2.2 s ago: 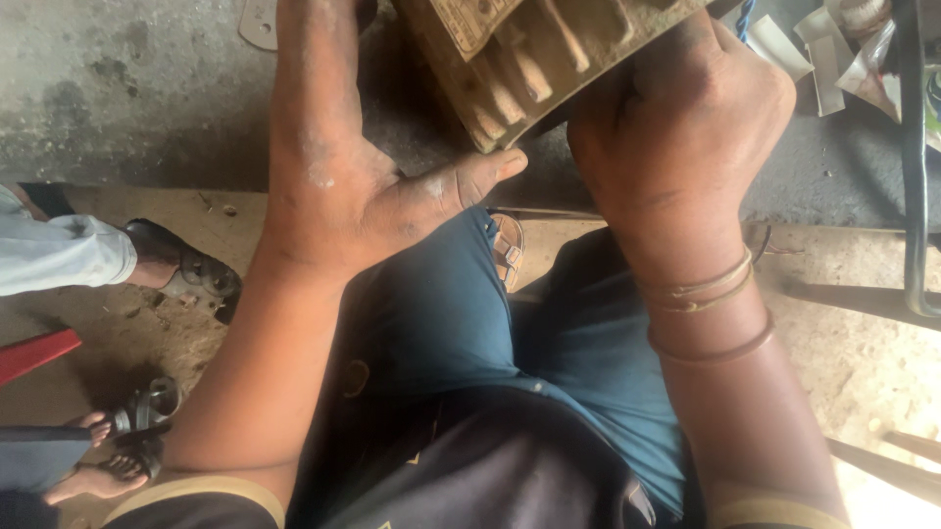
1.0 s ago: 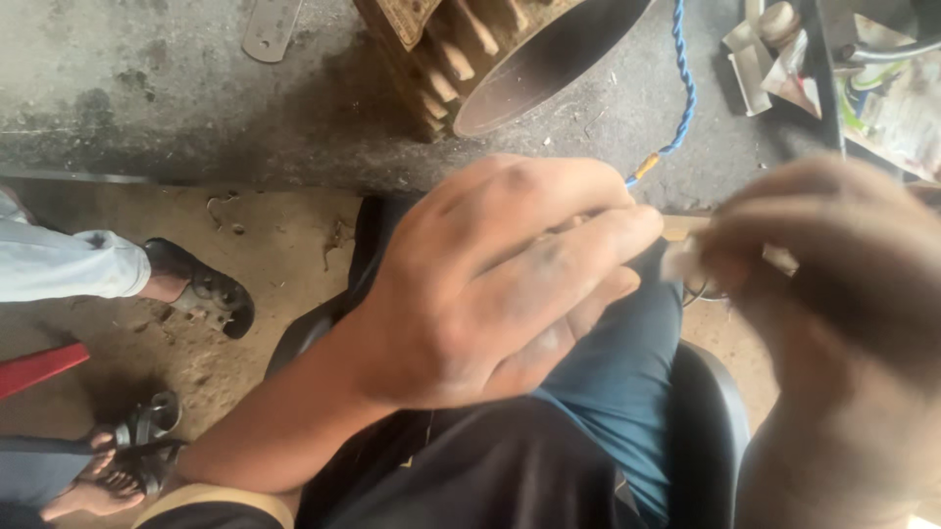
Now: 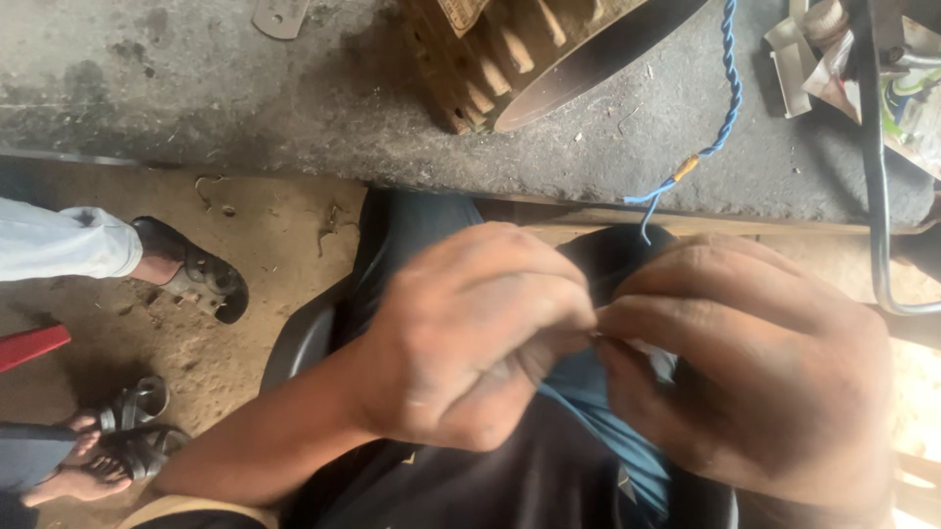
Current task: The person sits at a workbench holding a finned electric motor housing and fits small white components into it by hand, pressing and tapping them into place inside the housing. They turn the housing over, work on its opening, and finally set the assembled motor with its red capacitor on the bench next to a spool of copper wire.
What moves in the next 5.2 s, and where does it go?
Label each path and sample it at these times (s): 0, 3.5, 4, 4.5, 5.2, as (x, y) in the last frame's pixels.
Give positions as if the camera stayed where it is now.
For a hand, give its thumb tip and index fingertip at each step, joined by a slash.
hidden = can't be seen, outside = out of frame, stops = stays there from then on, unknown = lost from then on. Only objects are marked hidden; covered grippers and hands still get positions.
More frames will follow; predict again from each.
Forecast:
finned motor housing: (544, 51) hidden hidden (510, 19) (530, 23)
right hand: (613, 343)/(618, 313) (649, 122)/(654, 132) (640, 103)/(658, 120) (609, 115)/(618, 111) (624, 99)/(598, 76)

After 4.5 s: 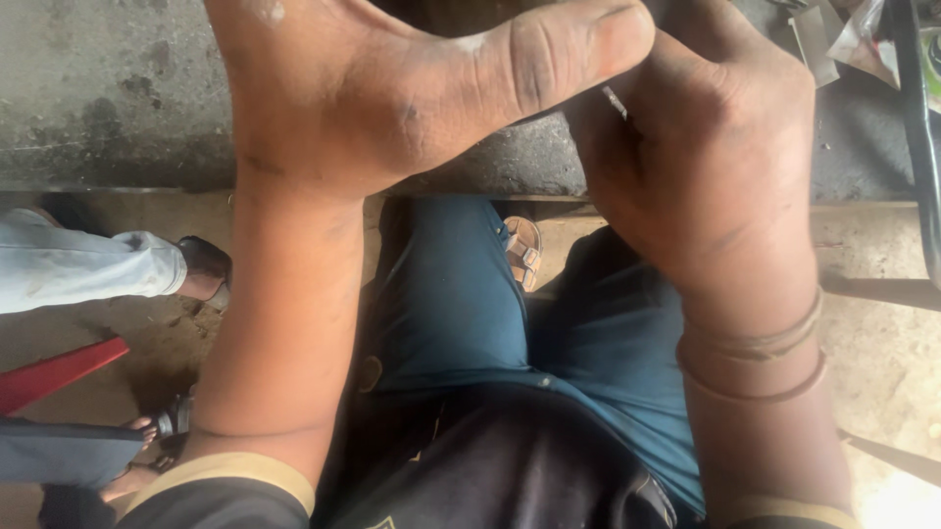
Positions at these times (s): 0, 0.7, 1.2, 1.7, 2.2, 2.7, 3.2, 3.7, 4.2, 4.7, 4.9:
finned motor housing: (478, 15) (502, 17) (499, 17) (525, 1) outside outside outside outside outside outside outside
small white insulation strip: (813, 47) (813, 47) (813, 47) (813, 47) (813, 47) (813, 47) (813, 47) (796, 38) (784, 38) (850, 34) outside
left hand: (563, 30)/(545, 4) (554, 34)/(507, 11) (534, 35)/(497, 15) (507, 57)/outside (500, 70)/outside (507, 104)/outside (541, 103)/outside (572, 83)/outside (578, 57)/outside (626, 39)/outside (696, 23)/outside
right hand: (607, 103)/(616, 98) (621, 85)/(589, 63) (602, 70)/(583, 56) (591, 58)/(594, 45) (570, 39)/(592, 27) (844, 103)/(828, 85) (854, 60)/(869, 37) (826, 47)/(848, 42) (824, 45)/(802, 34) (823, 63)/(877, 38) (772, 24)/outside

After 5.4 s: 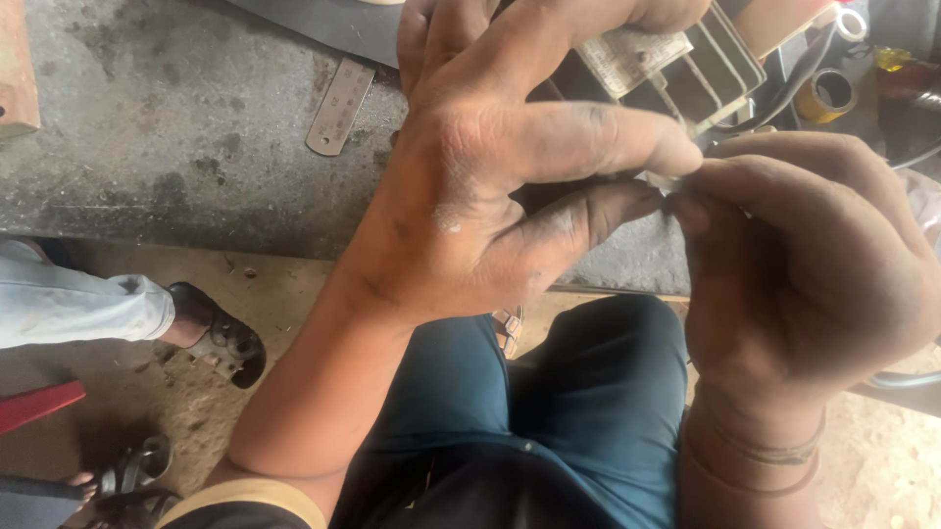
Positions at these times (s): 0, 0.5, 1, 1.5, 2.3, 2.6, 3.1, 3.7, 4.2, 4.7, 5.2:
finned motor housing: (640, 73) (640, 73) (640, 73) (640, 73) (593, 136) (587, 141) (588, 152) (584, 158) (583, 151) stops
small white insulation strip: (662, 182) (658, 204) (635, 216) (647, 206) hidden hidden hidden hidden hidden hidden hidden
left hand: (661, 201)/(684, 163) (650, 213)/(650, 189) (617, 211)/(614, 204) (636, 196)/(636, 187) (571, 200)/(594, 148) (565, 205)/(585, 154) (571, 213)/(586, 155) (575, 217)/(587, 152) (568, 215)/(575, 148) (546, 215)/(550, 148) (530, 215)/(528, 146)
right hand: (696, 200)/(707, 185) (679, 222)/(690, 208) (659, 241)/(671, 226) (668, 220)/(677, 206) (577, 167)/(594, 162) (572, 170)/(585, 150) (564, 179)/(576, 145) (612, 218)/(612, 192) (667, 231)/(651, 219) (610, 173)/(634, 193) (764, 243)/(775, 245)

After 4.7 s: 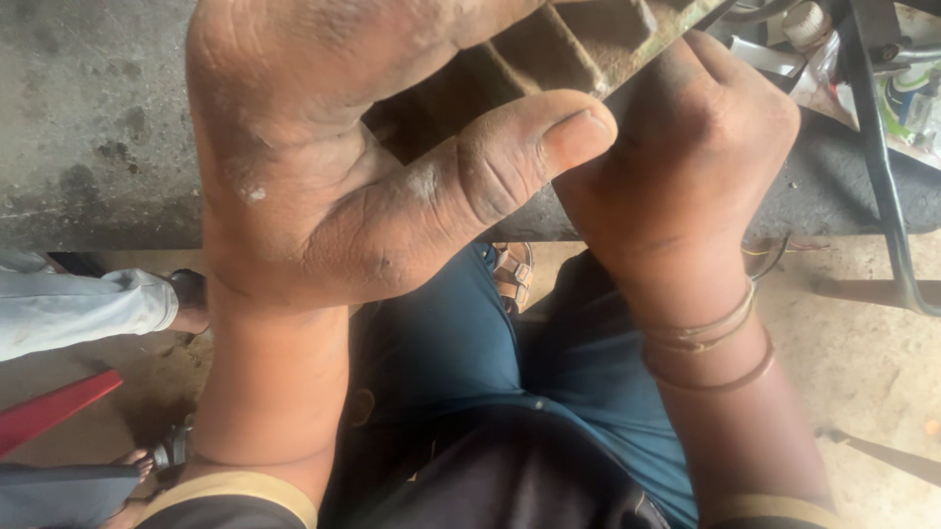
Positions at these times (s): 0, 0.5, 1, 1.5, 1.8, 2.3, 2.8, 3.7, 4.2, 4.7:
finned motor housing: (537, 59) (545, 56) (539, 48) (537, 49) (521, 66) (506, 91) (505, 100) (459, 74) (468, 70) (475, 96)
small white insulation strip: (766, 59) (766, 59) (745, 45) (784, 101) (777, 228) hidden hidden hidden hidden hidden
left hand: (509, 160)/(501, 62) (489, 162)/(471, 63) (482, 160)/(455, 58) (494, 157)/(467, 50) (468, 157)/(435, 58) (425, 127)/(388, 60) (415, 118)/(390, 72) (393, 132)/(317, 50) (405, 110)/(342, 56) (438, 113)/(418, 74)
right hand: (601, 88)/(633, 112) (809, 157)/(825, 158) (773, 62)/(791, 68) (831, 64)/(836, 69) (863, 101)/(861, 77) (885, 90)/(879, 95) (894, 100)/(873, 103) (835, 147)/(848, 134) (845, 155)/(843, 151) (660, 296)/(657, 293)

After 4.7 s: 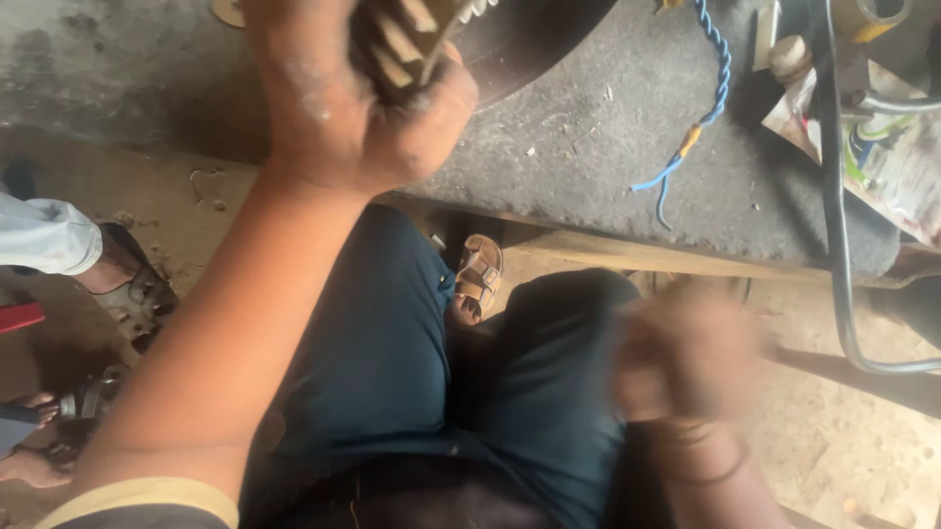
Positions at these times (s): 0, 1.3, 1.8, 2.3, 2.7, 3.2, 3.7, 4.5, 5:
finned motor housing: (470, 37) (429, 14) stops
small white insulation strip: hidden hidden (351, 252) (351, 252) (362, 257) hidden hidden (824, 518) (906, 513)
left hand: (432, 56)/(417, 0) (287, 221)/(134, 98) (186, 327)/(131, 297) (182, 248)/(136, 240) (184, 246)/(140, 238) (187, 245)/(146, 234) (285, 519)/(221, 474) (731, 473)/(717, 444) (775, 460)/(794, 462)
right hand: (619, 304)/(616, 300) (417, 222)/(419, 206) (458, 226)/(459, 210) (385, 254)/(379, 239) (373, 269)/(363, 250) (369, 246)/(380, 237) (446, 191)/(449, 198) (739, 394)/(753, 395) (756, 416)/(796, 407)

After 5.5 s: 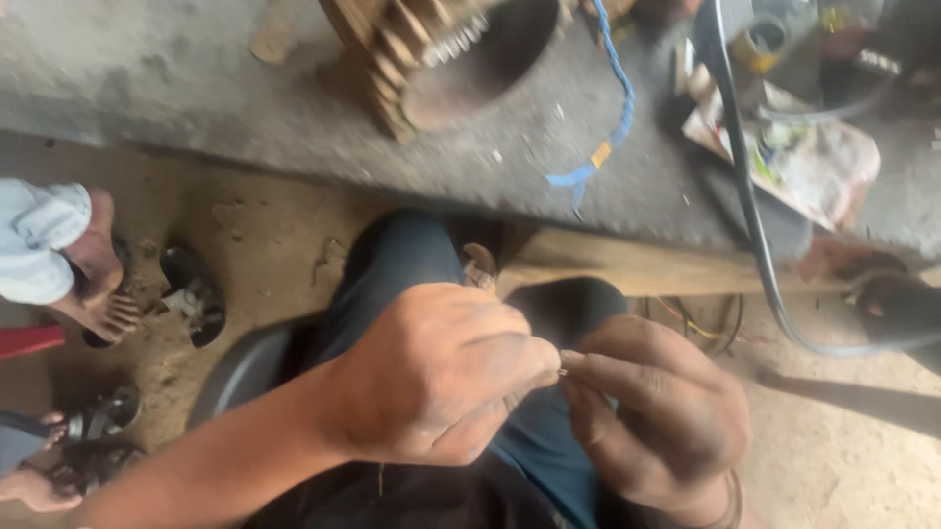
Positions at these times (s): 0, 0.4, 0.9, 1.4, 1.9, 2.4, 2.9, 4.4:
finned motor housing: (448, 51) (448, 51) (491, 50) (527, 49) (512, 51) (523, 50) (541, 32) (552, 7)
left hand: (536, 372)/(540, 366) (452, 107)/outside unknown
right hand: (571, 370)/(582, 349) (483, 121)/(487, 110) (565, 149)/(572, 154) (521, 136)/(526, 124) (490, 108)/(483, 86) (498, 105)/(491, 103) (503, 111)/(499, 113) (481, 119)/(500, 123)

